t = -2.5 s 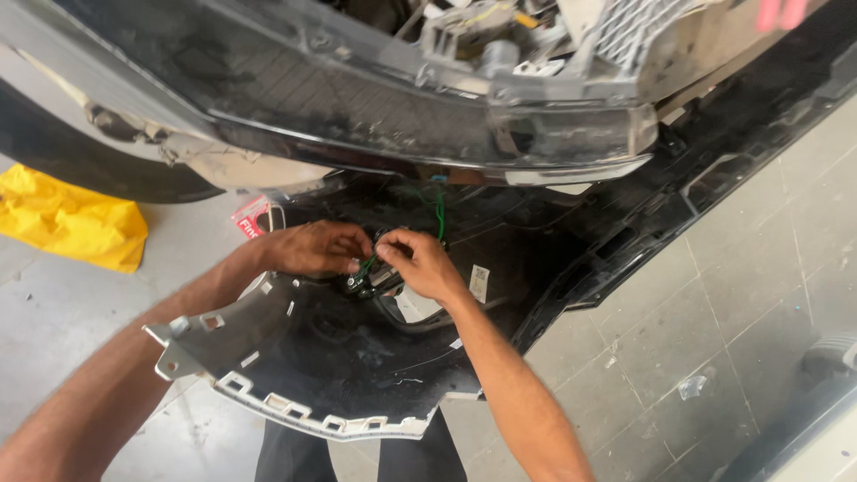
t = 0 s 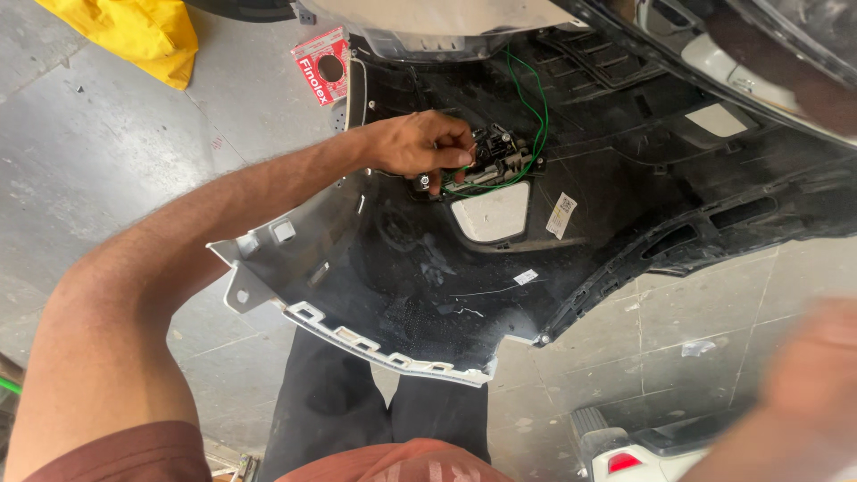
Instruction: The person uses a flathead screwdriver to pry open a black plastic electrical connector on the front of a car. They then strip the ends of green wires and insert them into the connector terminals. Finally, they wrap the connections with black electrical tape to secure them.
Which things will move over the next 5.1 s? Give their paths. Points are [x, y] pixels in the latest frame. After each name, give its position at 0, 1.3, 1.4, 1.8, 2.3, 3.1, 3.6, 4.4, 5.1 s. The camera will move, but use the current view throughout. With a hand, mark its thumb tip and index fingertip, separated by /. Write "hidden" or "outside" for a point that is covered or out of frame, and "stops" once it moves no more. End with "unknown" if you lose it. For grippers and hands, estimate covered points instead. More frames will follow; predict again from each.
green wires: [493, 183] [472, 174] [475, 173] [472, 173] [474, 166] [473, 162] [474, 163] [464, 170] [460, 175]
black electrical tape roll: hidden [543, 135] [546, 140] [516, 142] [524, 138] [487, 170] [494, 149] [481, 166] [488, 163]
left hand: [467, 158]/[464, 159] [462, 186]/[456, 179] [464, 184]/[458, 178] [464, 184]/[457, 178] [466, 173]/[466, 153] [467, 165]/[464, 157] [466, 170]/[458, 159] [469, 152]/[461, 148] [470, 159]/[468, 141]
right hand: outside [501, 166]/[559, 136] [501, 171]/[559, 142] [477, 178]/[527, 136] [489, 165]/[545, 125] [502, 170]/[512, 164] [489, 163]/[513, 149] [480, 183]/[514, 173] [485, 181]/[520, 137]

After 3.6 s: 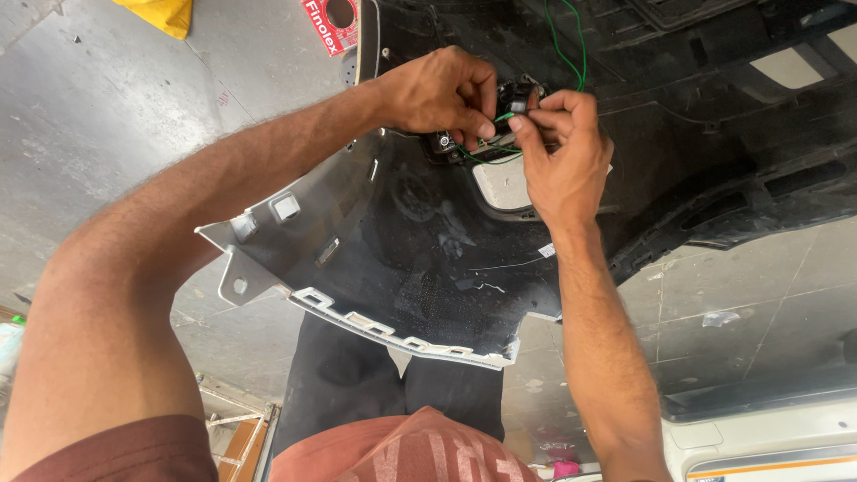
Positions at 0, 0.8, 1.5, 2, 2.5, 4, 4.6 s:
green wires: [499, 120] [487, 129] [483, 134] [485, 145] stops
black electrical tape roll: [524, 103] [507, 123] [516, 120] [515, 138] [514, 109] [510, 135] [510, 119]
left hand: [490, 128]/[481, 115] [495, 107]/[486, 103] [495, 115]/[494, 95] [497, 117]/[492, 111] [497, 119]/[492, 102] [489, 116]/[486, 107] [496, 110]/[514, 91]
right hand: [517, 120]/[546, 103] [506, 144]/[545, 131] [511, 141]/[554, 89] [529, 153]/[557, 119] [517, 132]/[557, 97] [525, 145]/[562, 118] [504, 143]/[530, 117]

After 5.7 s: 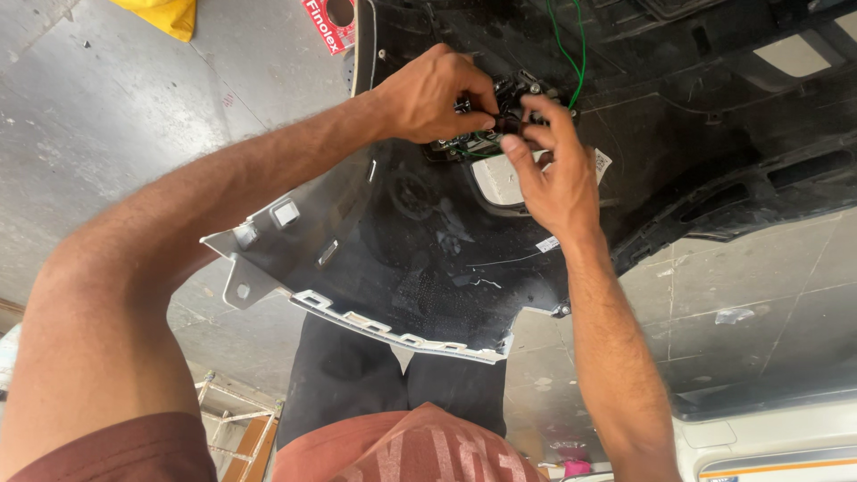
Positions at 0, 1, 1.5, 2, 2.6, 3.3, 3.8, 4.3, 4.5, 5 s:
green wires: [482, 139] [495, 134] [501, 144] [495, 137] [510, 136] [498, 145] [505, 137] [491, 138] [489, 136] [490, 126]
black electrical tape roll: [509, 127] [504, 154] [514, 135] [509, 149] [496, 165] [489, 99] [511, 86] [508, 123] [511, 119] [512, 97]
left hand: [488, 123]/[488, 110] [488, 144]/[501, 113] [483, 123]/[501, 104] [491, 132]/[497, 122] [484, 156]/[507, 138] [475, 93]/[483, 69] [484, 80]/[491, 69] [496, 112]/[499, 95] [499, 98]/[500, 83] [498, 92]/[490, 80]
right hand: [506, 138]/[534, 99] [510, 139]/[505, 128] [523, 130]/[521, 118] [517, 132]/[513, 121] [511, 145]/[502, 133] [520, 122]/[518, 124] [538, 105]/[539, 107] [518, 92]/[518, 94] [511, 111]/[533, 85] [501, 87]/[501, 88]

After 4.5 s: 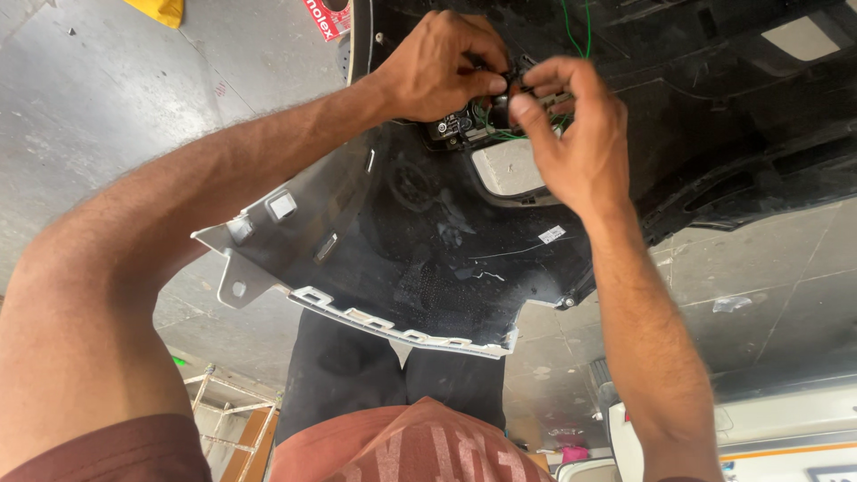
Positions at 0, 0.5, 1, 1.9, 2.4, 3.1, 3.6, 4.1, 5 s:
green wires: [490, 126] [491, 115] [496, 119] [496, 111] [495, 116] [497, 116] [499, 112] [507, 107] [501, 93]
black electrical tape roll: [513, 107] [513, 85] [526, 86] [550, 87] [538, 103] [541, 89] [572, 100] [564, 90] [568, 83]
left hand: [500, 86]/[501, 70] [499, 80]/[491, 67] [494, 63]/[483, 56] [485, 84]/[504, 63] [492, 85]/[506, 65] [492, 92]/[507, 59] [496, 75]/[505, 63] [503, 90]/[503, 84] [500, 97]/[502, 79]
right hand: [513, 99]/[536, 72] [502, 74]/[502, 75] [525, 184]/[523, 206] [520, 80]/[542, 59] [522, 97]/[517, 79] [508, 83]/[522, 66] [525, 91]/[555, 74] [523, 81]/[541, 72] [527, 72]/[547, 57]

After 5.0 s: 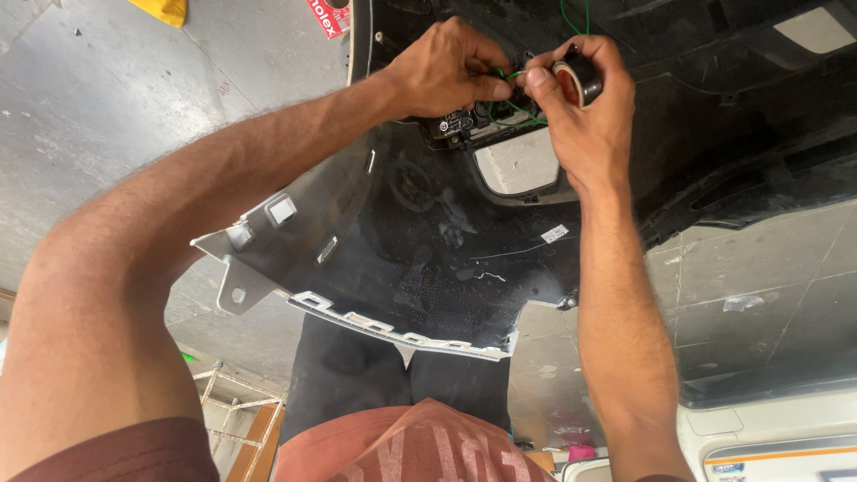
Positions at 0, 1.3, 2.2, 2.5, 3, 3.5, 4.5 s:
black electrical tape roll: [576, 80] [573, 89] [553, 54] [554, 45] [566, 54] [527, 70] [535, 47]
left hand: [505, 95]/[507, 76] [501, 69]/[496, 60] [503, 78]/[504, 68] [505, 77]/[497, 65] [501, 69]/[500, 55] [507, 75]/[504, 56] [512, 86]/[508, 73]
right hand: [533, 69]/[554, 54] [575, 90]/[552, 110] [528, 77]/[519, 72] [524, 65]/[520, 65] [540, 72]/[545, 52] [506, 102]/[524, 85] [526, 107]/[522, 37]

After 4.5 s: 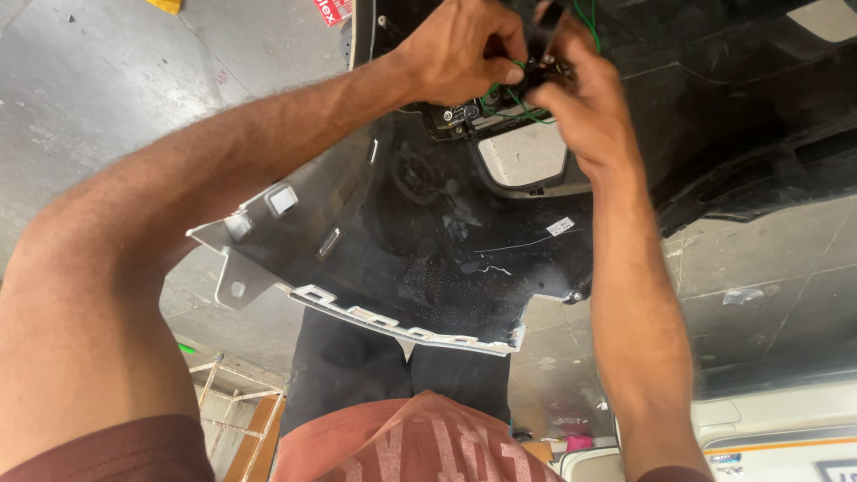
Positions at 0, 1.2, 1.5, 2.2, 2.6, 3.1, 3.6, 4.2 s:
green wires: [509, 83] [508, 91] [510, 94] [505, 94] [495, 97] [483, 108] [486, 100] [486, 95]
black electrical tape roll: [544, 32] [536, 71] [538, 91] [533, 64] [523, 82] [510, 94] [517, 108] [507, 66]
left hand: [518, 74]/[514, 60] [507, 76]/[504, 63] [521, 75]/[520, 64] [509, 74]/[507, 62] [517, 64]/[523, 53] [510, 58]/[500, 56] [502, 69]/[500, 43] [506, 63]/[513, 44]
right hand: [533, 95]/[530, 22] [526, 103]/[537, 86] [526, 119]/[537, 118] [521, 99]/[525, 76] [514, 109]/[525, 105] [498, 121]/[508, 114] [511, 142]/[516, 119] [501, 95]/[524, 75]

